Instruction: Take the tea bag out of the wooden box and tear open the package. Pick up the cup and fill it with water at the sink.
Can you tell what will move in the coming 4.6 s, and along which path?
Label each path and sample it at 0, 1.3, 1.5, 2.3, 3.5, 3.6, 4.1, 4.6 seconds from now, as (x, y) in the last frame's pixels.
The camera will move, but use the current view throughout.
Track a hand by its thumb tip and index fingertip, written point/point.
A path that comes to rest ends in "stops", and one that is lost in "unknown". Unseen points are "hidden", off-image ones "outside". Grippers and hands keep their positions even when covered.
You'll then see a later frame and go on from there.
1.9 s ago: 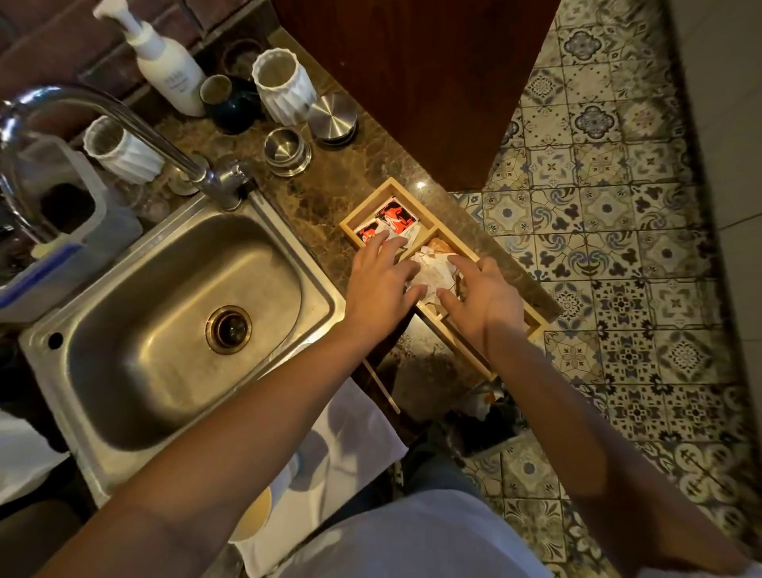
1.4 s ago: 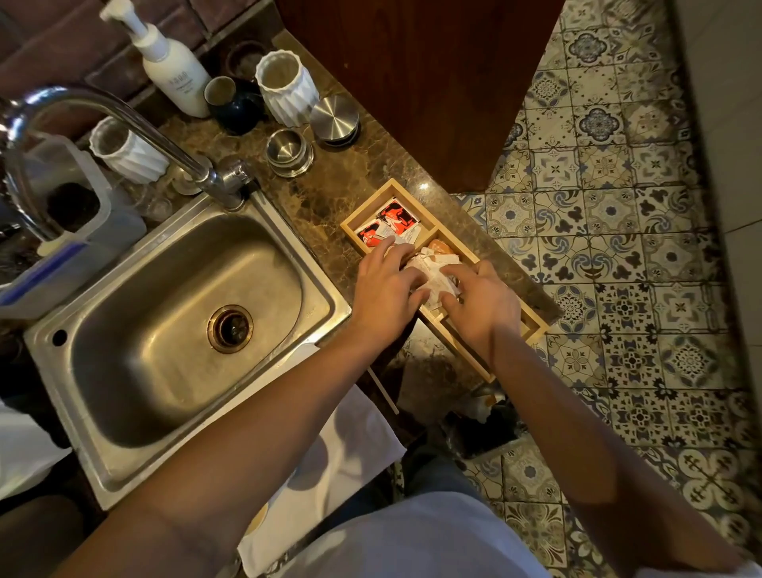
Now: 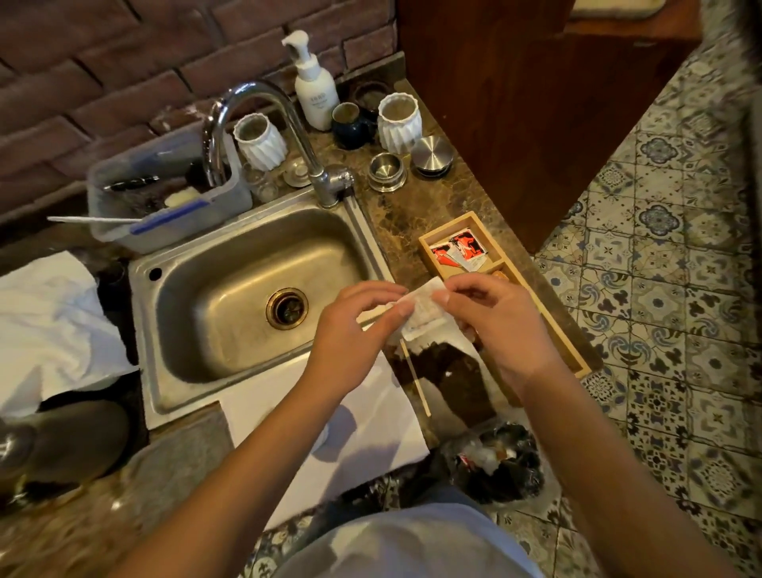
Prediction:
orange and white tea packet: (424, 310) (404, 448) (399, 438) (398, 428) stops
white paper cup: (288, 444) (288, 444) (288, 444) (288, 444) (229, 406) (216, 391) (229, 296) (237, 235)
left hand: (407, 302)/(410, 298) (381, 459)/(385, 458) (380, 450)/(384, 453) (385, 433)/(379, 434) (238, 443)/(208, 395) (234, 425)/(200, 371) (257, 318)/(210, 272) (267, 252)/(223, 221)
right hand: (439, 291)/(435, 287) (414, 452)/(416, 456) (407, 428)/(416, 438) (394, 405)/(410, 405) (264, 385)/(251, 372) (255, 372)/(241, 360) (266, 266)/(260, 270) (346, 163)/(346, 185)

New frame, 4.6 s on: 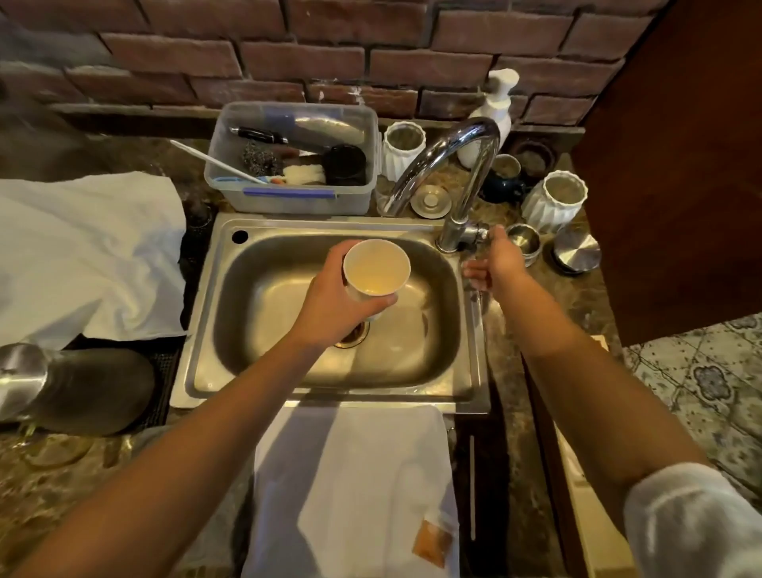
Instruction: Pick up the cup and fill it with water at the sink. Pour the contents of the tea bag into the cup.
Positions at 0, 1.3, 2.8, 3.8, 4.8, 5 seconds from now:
white paper cup: (376, 269) (381, 253) (349, 343) (316, 486) (302, 489) (302, 489)
left hand: (396, 300)/(363, 243) (401, 284)/(364, 224) (374, 377)/(334, 307) (342, 519)/(299, 444) (437, 532)/(424, 512) (447, 527)/(435, 502)
right hand: (497, 228)/(481, 247) (497, 234)/(493, 254) (454, 292)/(476, 263) (421, 512)/(424, 486) (453, 528)/(453, 528) (452, 532)/(455, 537)

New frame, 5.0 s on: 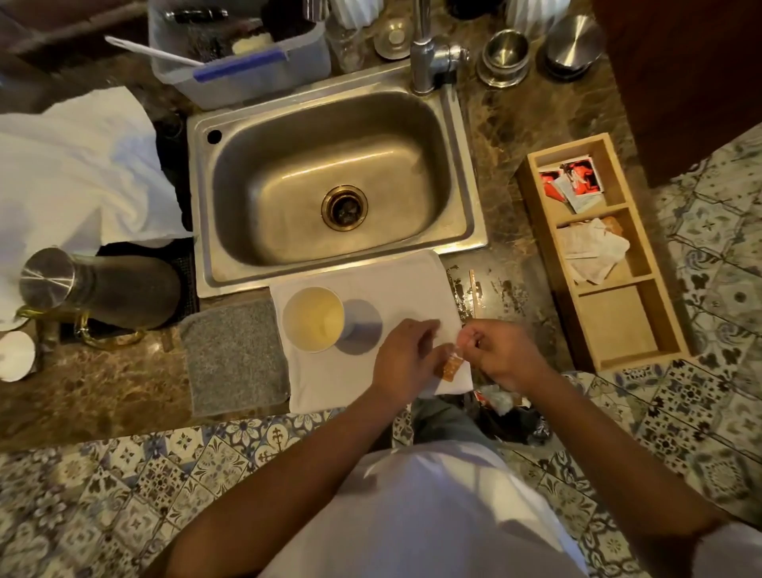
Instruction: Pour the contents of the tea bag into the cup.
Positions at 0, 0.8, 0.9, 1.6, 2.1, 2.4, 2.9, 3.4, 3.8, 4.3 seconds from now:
orange and white tea packet: (451, 365) (419, 299) (411, 300) (398, 346) (400, 352) (396, 338) (396, 335) (392, 342) (388, 329) (385, 307)
left hand: (450, 342)/(440, 328) (413, 286)/(419, 283) (406, 283)/(416, 286) (400, 313)/(411, 330) (401, 313)/(418, 339) (401, 294)/(416, 320) (415, 315)/(414, 332) (409, 318)/(410, 342) (395, 300)/(407, 323) (403, 309)/(399, 331)
right hand: (459, 349)/(461, 352) (439, 302)/(431, 301) (436, 301)/(425, 301) (422, 317)/(424, 334) (423, 318)/(419, 334) (423, 311)/(418, 309) (428, 323)/(426, 329) (419, 327)/(417, 341) (415, 310)/(413, 310) (416, 327)/(423, 337)

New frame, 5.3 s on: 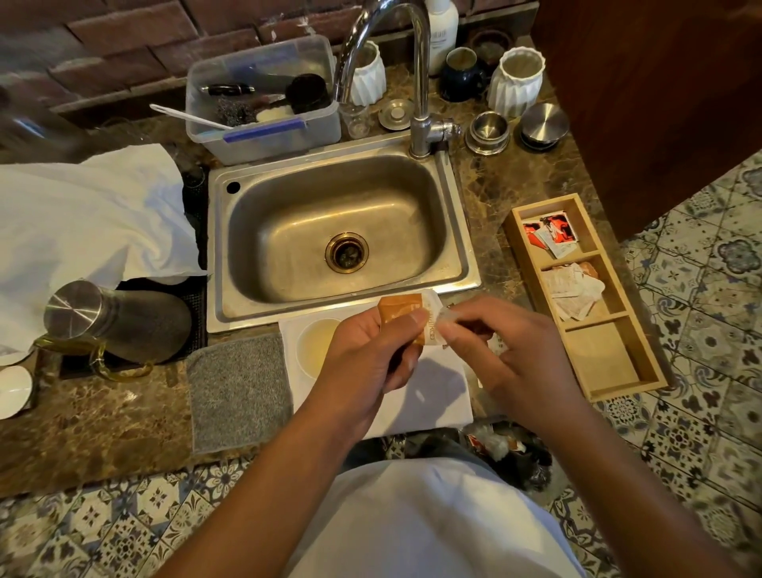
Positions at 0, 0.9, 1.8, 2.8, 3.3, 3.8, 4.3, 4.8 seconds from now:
orange and white tea packet: (411, 318) (416, 332) (416, 339) (422, 344) (419, 348) (392, 362) (369, 397) (311, 379)
small white wrapper strip: hidden hidden (488, 333) hidden hidden hidden (499, 375) (499, 375)
left hand: (419, 314)/(423, 340) (430, 343)/(430, 358) (441, 349)/(434, 368) (442, 354)/(444, 370) (440, 356)/(439, 378) (416, 368)/(418, 397) (352, 394)/(358, 412) (299, 375)/(311, 385)
right hand: (447, 322)/(438, 325) (444, 354)/(444, 368) (483, 336)/(473, 340) (498, 378)/(504, 399) (481, 348)/(479, 367) (405, 340)/(397, 346) (356, 366)/(362, 371) (334, 361)/(333, 364)

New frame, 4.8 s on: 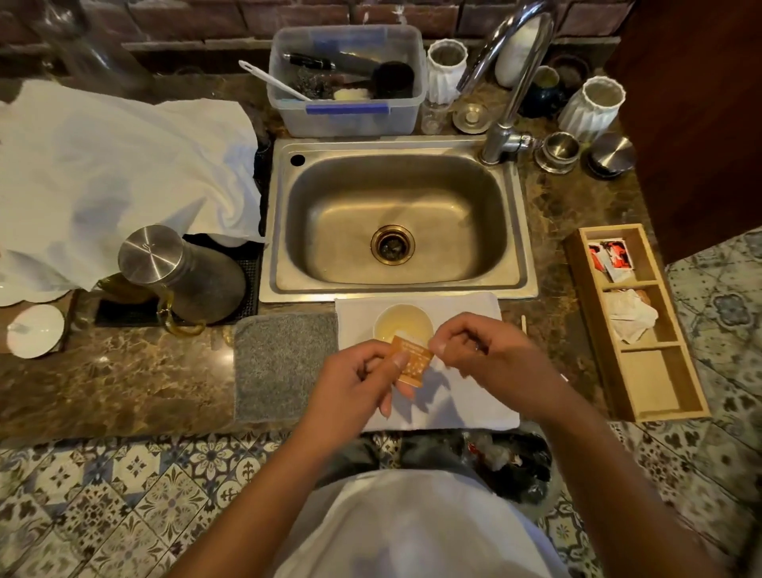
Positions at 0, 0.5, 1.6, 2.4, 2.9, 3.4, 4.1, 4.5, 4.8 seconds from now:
orange and white tea packet: (412, 360) (401, 374) (405, 364) (404, 362) (403, 356) (403, 352) (404, 354) stops
left hand: (401, 354)/(410, 366) (392, 363)/(395, 386) (395, 361)/(393, 390) (395, 358)/(396, 384) (396, 356)/(393, 382) (395, 346)/(394, 372) (400, 353)/(399, 376) stops
right hand: (437, 345)/(436, 349) (412, 376)/(406, 400) (416, 362)/(414, 392) (418, 361)/(413, 391) (415, 356)/(414, 389) (417, 350)/(415, 380) (418, 349)/(417, 380) (418, 352)/(423, 384) (415, 359)/(417, 385)

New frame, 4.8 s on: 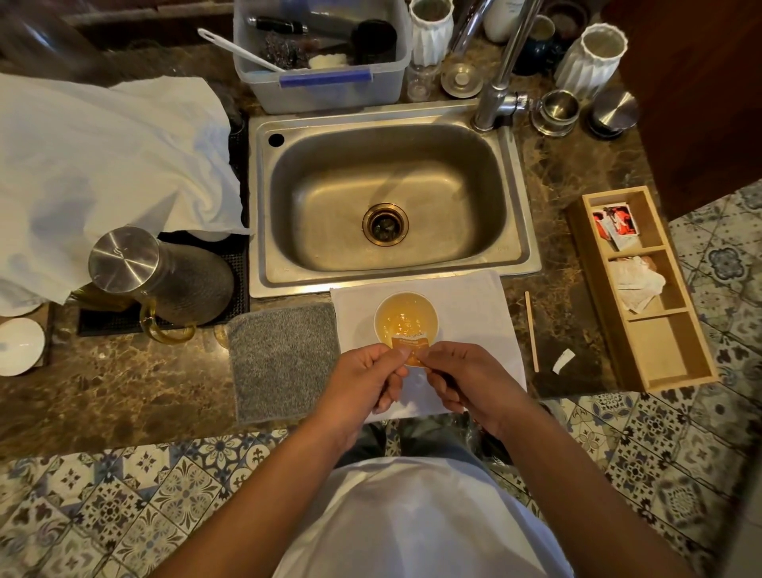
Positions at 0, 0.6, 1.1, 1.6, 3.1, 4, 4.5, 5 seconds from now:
orange and white tea packet: (411, 350) (411, 346) (415, 346) (414, 353) (416, 343) (462, 347) (560, 370) (566, 369)
left hand: (408, 348)/(407, 373) (407, 348)/(407, 369) (405, 342)/(408, 371) (408, 349)/(411, 373) (416, 349)/(415, 370) (457, 352)/(454, 371) (549, 369)/(541, 389) (570, 372)/(560, 385)
right hand: (420, 351)/(424, 378) (429, 344)/(432, 371) (429, 340)/(439, 374) (421, 338)/(436, 373) (420, 332)/(431, 367) (477, 347)/(473, 366) (573, 379)/(562, 393) (570, 373)/(569, 383)

